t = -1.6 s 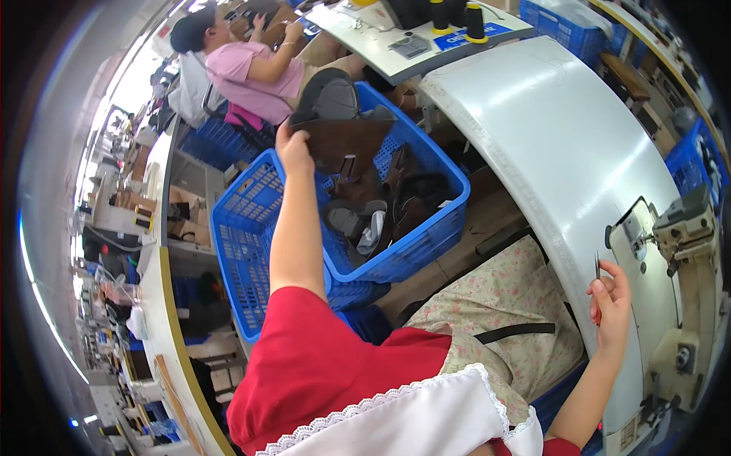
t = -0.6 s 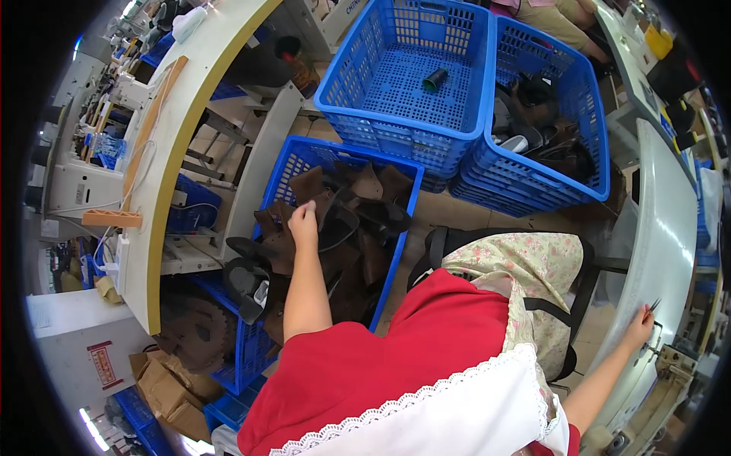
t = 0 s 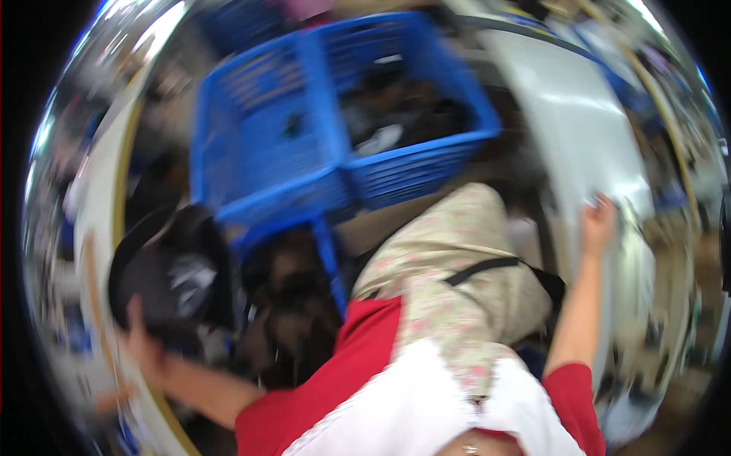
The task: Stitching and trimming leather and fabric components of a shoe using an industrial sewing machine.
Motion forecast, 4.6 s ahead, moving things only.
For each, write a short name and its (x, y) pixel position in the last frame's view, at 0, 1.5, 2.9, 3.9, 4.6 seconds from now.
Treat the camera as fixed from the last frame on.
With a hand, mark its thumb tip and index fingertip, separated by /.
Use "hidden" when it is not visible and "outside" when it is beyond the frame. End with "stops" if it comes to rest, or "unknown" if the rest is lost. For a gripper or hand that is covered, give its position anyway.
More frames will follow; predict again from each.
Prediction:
brown leather shoe upper: (174, 274) (560, 215) (542, 266) (545, 218) (523, 199)
left hand: (135, 286)/(133, 288) (543, 272)/(580, 275) (583, 239)/(582, 224) (594, 214)/(569, 205) (562, 190)/(548, 193)
right hand: (594, 207)/(605, 198) (595, 262)/(590, 257) (595, 215)/(580, 198) (589, 256)/(600, 248) (583, 222)/(595, 235)

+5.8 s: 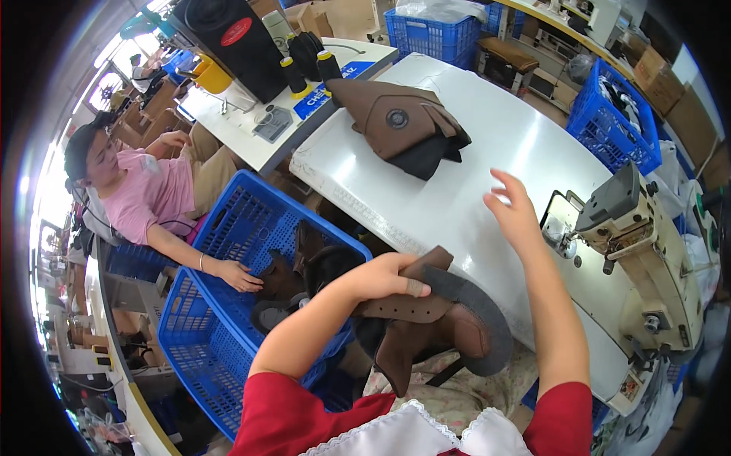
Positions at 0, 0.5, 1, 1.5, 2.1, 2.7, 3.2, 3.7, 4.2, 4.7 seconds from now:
brown leather shoe upper: (428, 321) (440, 348) (384, 355) (379, 362) (379, 373) (376, 364) (344, 359) (431, 95) (447, 111) (437, 112)
brown leather shoe upper with round badge: (400, 123) (387, 136) (439, 228) (446, 263) (443, 268) (457, 274) (475, 323) (473, 333) (471, 336) (466, 333)
left hand: (430, 292)/(432, 279) (446, 325)/(447, 313) (344, 335)/(374, 307) (346, 341)/(372, 307) (355, 354)/(377, 317) (348, 344)/(364, 311) (323, 340)/(341, 284) (427, 78)/(404, 53) (452, 111)/(439, 55) (401, 286)/(393, 266)
right hand: (486, 198)/(491, 172) (443, 156)/(423, 127) (507, 259)/(494, 239) (506, 313)/(493, 304) (514, 329)/(496, 324) (497, 266)/(514, 212) (503, 312)/(522, 287) (500, 333)/(518, 316) (501, 333)/(519, 317) (506, 337)/(525, 326)

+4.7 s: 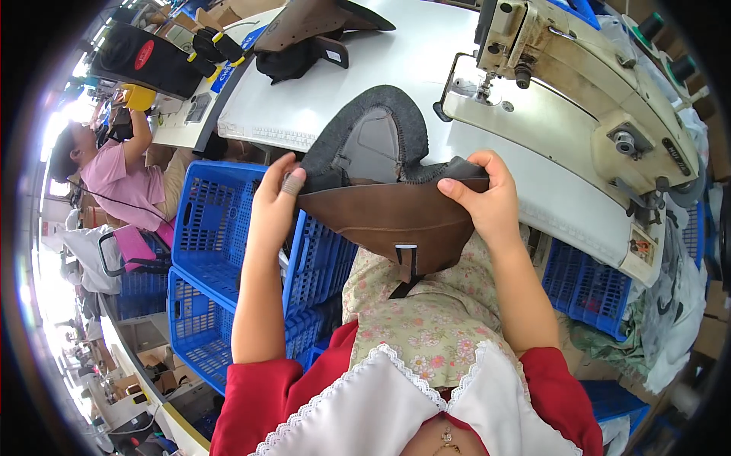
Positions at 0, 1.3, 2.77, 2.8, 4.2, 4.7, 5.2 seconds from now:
brown leather shoe upper with round badge: (388, 194) (427, 241) (425, 245) (425, 245) (429, 247) (429, 246) hidden
orange thread snips: (642, 245) hidden (490, 255) (490, 255) (485, 255) (484, 255) (477, 252)
left hand: (305, 169)/(299, 159) (414, 230)/(411, 223) (427, 236)/(424, 229) (427, 235)/(424, 229) (431, 239)/(428, 236) (431, 241)/(428, 235) unknown
right hand: (436, 186)/(458, 172) (646, 235)/(647, 233) (485, 268)/(480, 248) (485, 268)/(479, 247) (489, 276)/(475, 253) stops

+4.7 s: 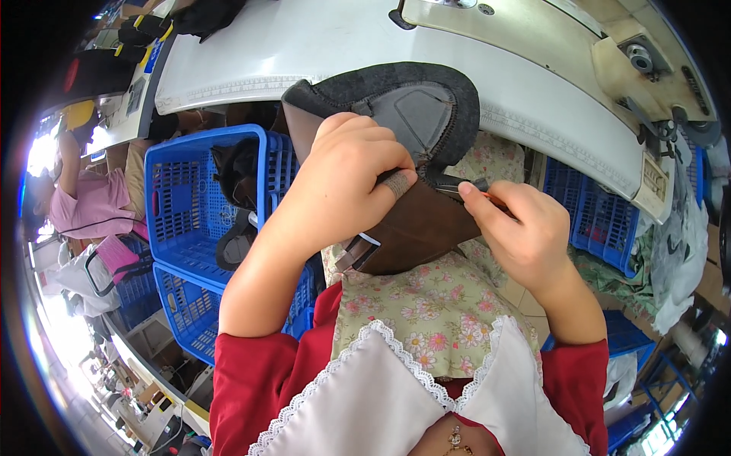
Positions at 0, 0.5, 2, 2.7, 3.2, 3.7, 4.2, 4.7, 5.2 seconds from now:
orange thread snips: (477, 193) (468, 190) (459, 187) (453, 185) (453, 187) (458, 188) (455, 193) stops
right hand: (483, 218)/(465, 190) (479, 218)/(459, 187) (472, 217)/(455, 186) (464, 214)/(445, 179) (461, 211)/(444, 185) (465, 209)/(455, 189) (463, 213)/(454, 197) (466, 221)/(450, 193) (461, 215)/(445, 186)

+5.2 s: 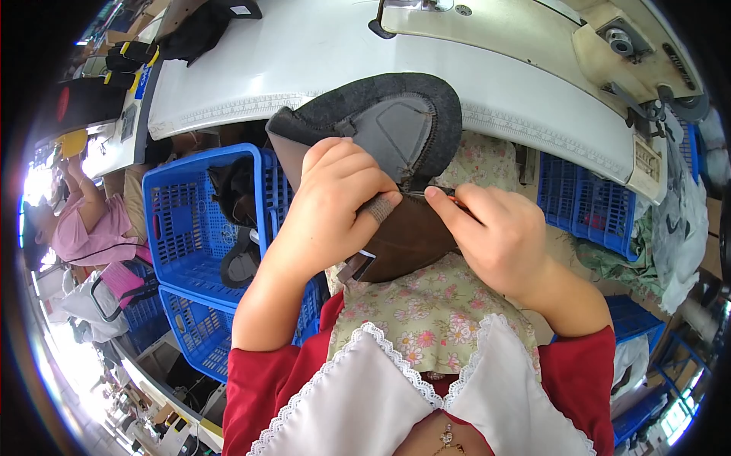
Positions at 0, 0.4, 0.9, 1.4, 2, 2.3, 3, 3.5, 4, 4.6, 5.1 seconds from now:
brown leather shoe upper with round badge: (394, 186) (400, 195) (394, 184) (391, 183) (399, 182) (389, 166) (328, 55) outside outside outside outside
orange thread snips: (443, 196) (441, 146) (444, 133) (426, 227) (465, 167) (481, 144) (413, 43) (585, 88) stops
left hand: (390, 201)/(384, 194) (394, 206)/(389, 198) (380, 223)/(375, 210) (380, 215)/(384, 210) (388, 228)/(389, 224) (387, 242)/(383, 237) (354, 18)/(298, 44) outside outside (360, 60)/(380, 43) (340, 50)/outside
right hand: (454, 218)/(436, 190) (417, 165)/(435, 115) (425, 143)/(429, 130) (427, 219)/(430, 211) (449, 178)/(463, 167) (437, 177)/(451, 136) (388, 57)/(397, 37) (496, 60)/(499, 29) (381, 35)/(362, 12) (406, 33)/(394, 21) (431, 32)/(421, 25)

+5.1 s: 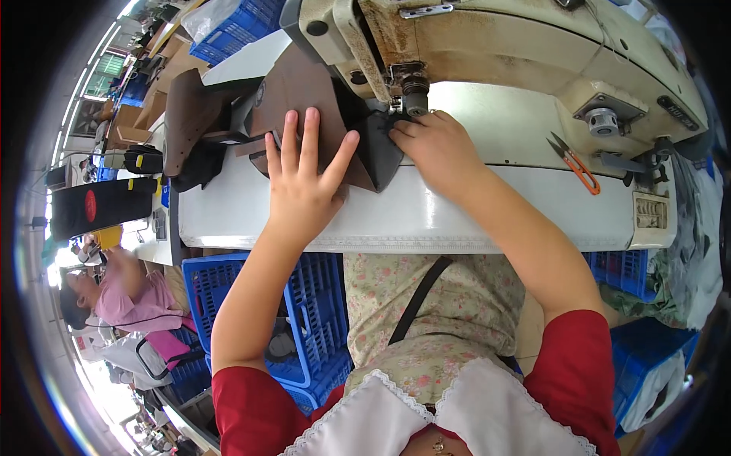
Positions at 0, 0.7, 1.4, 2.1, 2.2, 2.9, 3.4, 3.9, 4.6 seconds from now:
brown leather shoe upper with round badge: (320, 120) (333, 136) (340, 150) (339, 153) (339, 153) (341, 149) stops
left hand: (331, 183)/(355, 133) (293, 116)/(274, 97) (303, 142)/(268, 123) (300, 142)/(265, 125) (300, 142)/(264, 125) (302, 133)/(266, 122) (303, 131)/(267, 122) (304, 133)/(268, 121) (302, 130)/(265, 116)
right hand: (411, 145)/(401, 138) (429, 141)/(413, 133) (438, 147)/(415, 134) (437, 149)/(409, 140) (437, 149)/(409, 140) (437, 144)/(410, 132) (436, 139)/(410, 130) (442, 141)/(410, 134) (436, 144)/(412, 134)

